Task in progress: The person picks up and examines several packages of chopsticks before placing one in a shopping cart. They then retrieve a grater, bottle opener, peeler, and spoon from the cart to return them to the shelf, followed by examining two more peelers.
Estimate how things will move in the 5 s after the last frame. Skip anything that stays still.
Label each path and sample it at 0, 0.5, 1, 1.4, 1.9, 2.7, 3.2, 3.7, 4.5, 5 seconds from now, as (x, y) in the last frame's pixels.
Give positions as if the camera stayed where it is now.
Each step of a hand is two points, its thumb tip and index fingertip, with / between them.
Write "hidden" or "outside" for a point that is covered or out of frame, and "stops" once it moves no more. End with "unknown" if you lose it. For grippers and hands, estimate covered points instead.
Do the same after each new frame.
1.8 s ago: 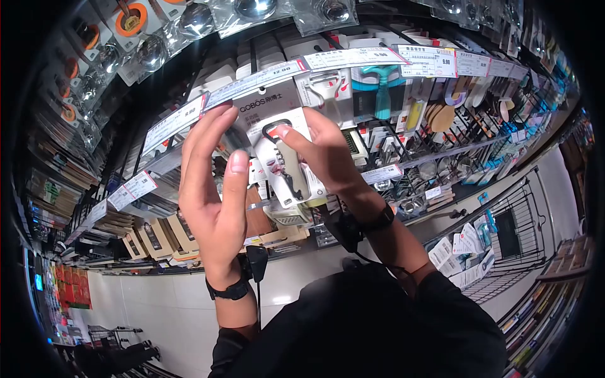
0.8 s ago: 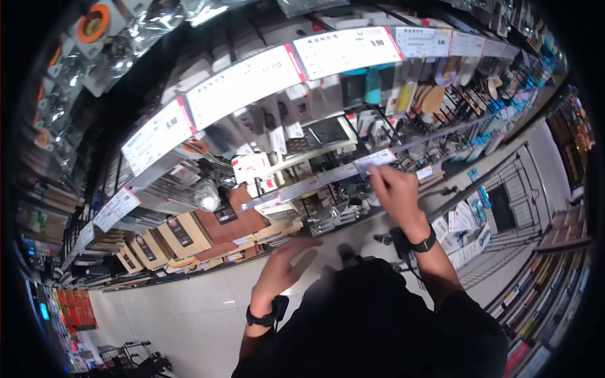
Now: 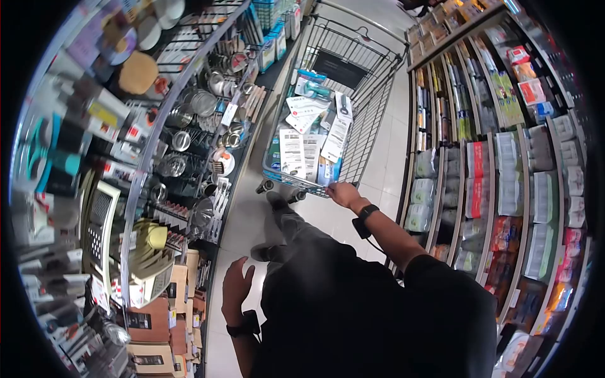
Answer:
packaged blue bottle opener: (344, 107) (344, 107) (342, 104) (342, 110) (337, 133) (332, 148) (350, 140) (269, 185) (133, 349) (113, 334)
left hand: (253, 269)/(246, 258) (267, 224)/(260, 219) (268, 198)/(263, 197) (266, 189)/(260, 188) (267, 195)/(261, 193) (275, 195)/(267, 192) (274, 198)/(267, 194) (263, 213)/(245, 179) (182, 372)/(171, 366) outside/(98, 376)
right hand: (326, 190)/(331, 191) (328, 150)/(327, 155) (338, 110)/(350, 109) (336, 120)/(344, 124) (327, 145)/(338, 149) (338, 144)/(335, 146) (342, 147)/(344, 149) (271, 178)/(258, 178) (154, 353)/(148, 347) (130, 340)/(122, 331)

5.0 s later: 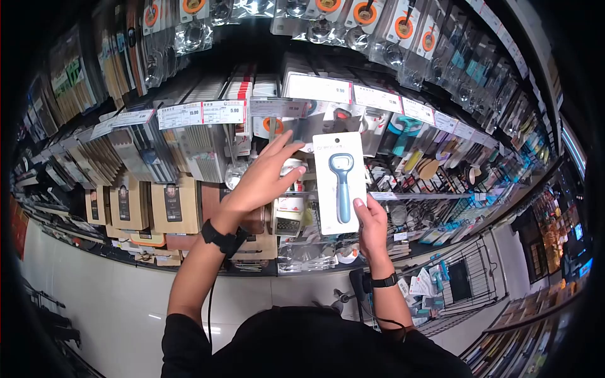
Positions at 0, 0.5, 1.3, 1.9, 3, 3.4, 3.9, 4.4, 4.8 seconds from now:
wire shopping cart: (442, 283) (442, 283) (442, 283) (442, 283) (442, 283) (447, 289) (467, 256) stops
packaged blue bottle opener: (340, 183) (347, 181) (344, 166) (324, 138) hidden hidden hidden hidden hidden
left hand: (300, 169)/(301, 146) (277, 116)/(320, 103) (302, 75)/(305, 66) (304, 79)/(308, 70) (331, 230)/(342, 223) (356, 308)/(360, 304) (406, 282)/(407, 280) (407, 278)/(404, 276) (402, 281)/(400, 278)
right hand: (357, 200)/(350, 193) (363, 198)/(355, 194) (360, 184)/(352, 180) (340, 155)/(332, 150) (379, 247)/(379, 253) (401, 325)/(402, 328) (407, 318)/(405, 322) (436, 282)/(441, 277) (430, 285)/(437, 278)

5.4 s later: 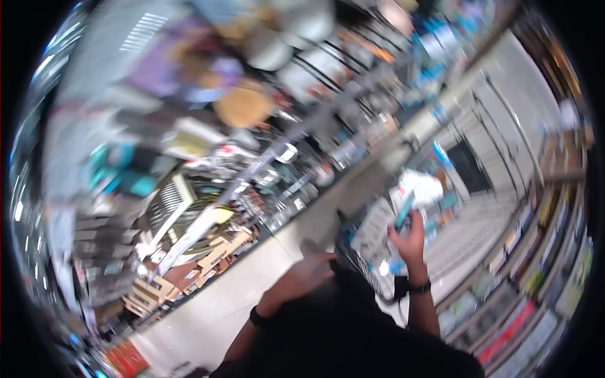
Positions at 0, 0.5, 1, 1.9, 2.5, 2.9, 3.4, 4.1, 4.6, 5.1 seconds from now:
packaged teal peeler: (405, 210) (198, 261) (198, 224) (129, 217) (137, 193) stops
chopstick and spoon set packages: (373, 232) (373, 232) (373, 232) (373, 232) (373, 232) (373, 232) (373, 232) (380, 224) (381, 223) (420, 231)
left hand: (331, 277)/(331, 256) (203, 277)/(198, 261) (109, 279)/(86, 261) unknown
right hand: (390, 228)/(405, 209) (223, 289)/(206, 259) (211, 251)/(212, 239) (137, 240)/(139, 226) (149, 200)/(159, 193) (331, 228)/(332, 222) (371, 261)/(372, 259) (368, 249)/(364, 237) (374, 245)/(371, 234) (451, 221)/(450, 214)

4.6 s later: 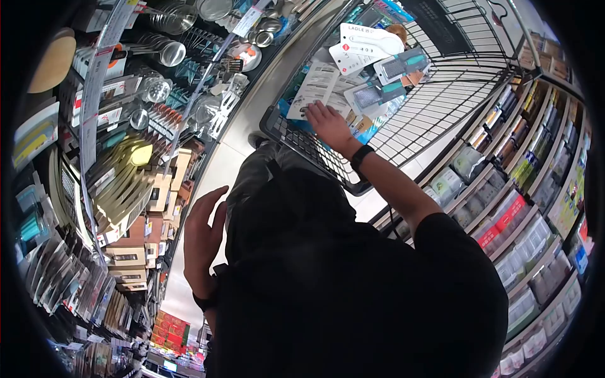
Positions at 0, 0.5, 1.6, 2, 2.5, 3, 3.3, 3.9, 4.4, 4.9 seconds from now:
chopstick and spoon set packages: (320, 93) (369, 95) (149, 167) (117, 223) (139, 200) (136, 205) (135, 200) (157, 192) (162, 190) (224, 157)
left hand: (223, 205)/(225, 190) (235, 189)/(239, 168) (166, 204)/(175, 183) (139, 265)/(138, 244) (162, 235)/(161, 216) (153, 234)/(150, 213) (138, 214)/(153, 190) (157, 201)/(166, 178) (167, 198)/(155, 170) (226, 170)/(223, 146)
right hand: (316, 124)/(310, 110) (424, 76)/(418, 64) (180, 215)/(184, 185) (163, 230)/(160, 210) (176, 196)/(172, 168) (171, 203)/(145, 139) (157, 219)/(141, 157) (170, 198)/(164, 145) (269, 137)/(281, 128) (252, 158)/(246, 144)

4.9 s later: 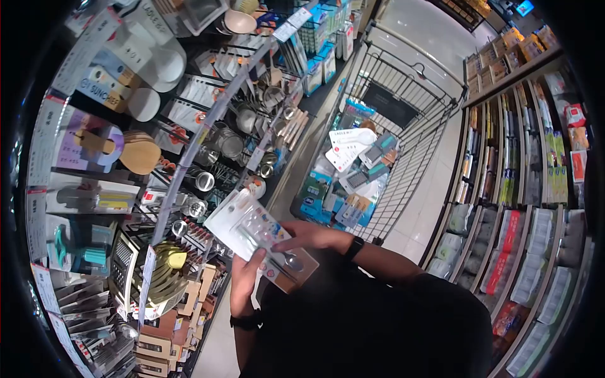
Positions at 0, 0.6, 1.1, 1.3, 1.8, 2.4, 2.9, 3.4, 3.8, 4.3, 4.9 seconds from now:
chopstick and spoon set packages: (262, 240) (349, 189) (330, 200) stops
packaged teal-handled grater: (366, 176) (366, 176) (366, 176) (366, 176) (368, 170) (366, 172) (295, 218) (289, 229) (286, 227) (284, 218) (299, 219)
packaged teal-handled grater: (378, 149) (378, 149) (378, 149) (378, 149) (378, 149) (378, 149) (378, 149) (378, 149) (378, 149) (385, 137) (387, 140)
left hand: (262, 251)/(259, 238) (274, 248)/(274, 235) (277, 246)/(276, 235) (272, 243)/(272, 232) (270, 242)/(269, 230) (275, 246)/(281, 235) (293, 272)/(294, 258) (275, 280)/(274, 268) (283, 248)/(280, 237) (313, 185)/(308, 181) (310, 188)/(308, 183)
right hand: (278, 240)/(272, 237) (355, 195)/(360, 189) (338, 204)/(339, 199) (347, 192)/(350, 192) (361, 170)/(358, 171) (367, 216)/(362, 211) (319, 292)/(316, 287) (344, 258)/(338, 261) (373, 174)/(368, 176) (377, 139)/(377, 145) (383, 146)/(384, 147)

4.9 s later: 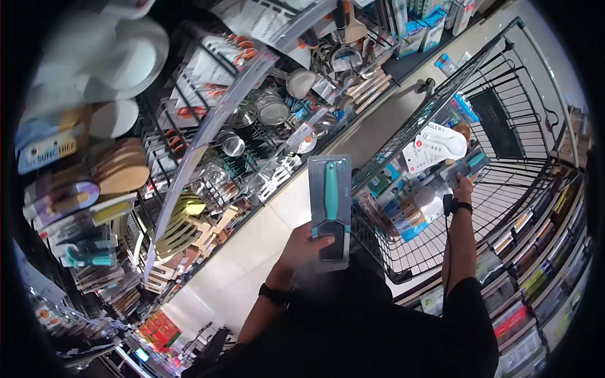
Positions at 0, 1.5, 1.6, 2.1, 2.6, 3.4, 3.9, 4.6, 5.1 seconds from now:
packaged teal-handled grater: (330, 212) (189, 308) (186, 307) (178, 303) (179, 293) (181, 284) (179, 287) (207, 317) (243, 342)
packaged teal-handled grater: (465, 168) (211, 293) (209, 286) (192, 258) (184, 253) (202, 257) (203, 275) (211, 318) (257, 346)
left hand: (334, 240)/(337, 227) (207, 313)/(201, 307) (203, 312)/(197, 307) (189, 303)/(186, 293) (192, 296)/(187, 289) (196, 291)/(193, 287) (191, 294)/(190, 287) (223, 331)/(218, 317) (244, 345)/(241, 340)
right hand: (457, 172)/(457, 173) (227, 308)/(216, 298) (222, 298)/(213, 288) (198, 268)/(199, 259) (187, 259)/(187, 250) (202, 263)/(202, 254) (197, 269)/(196, 262) (211, 320)/(200, 315) (253, 345)/(248, 335)

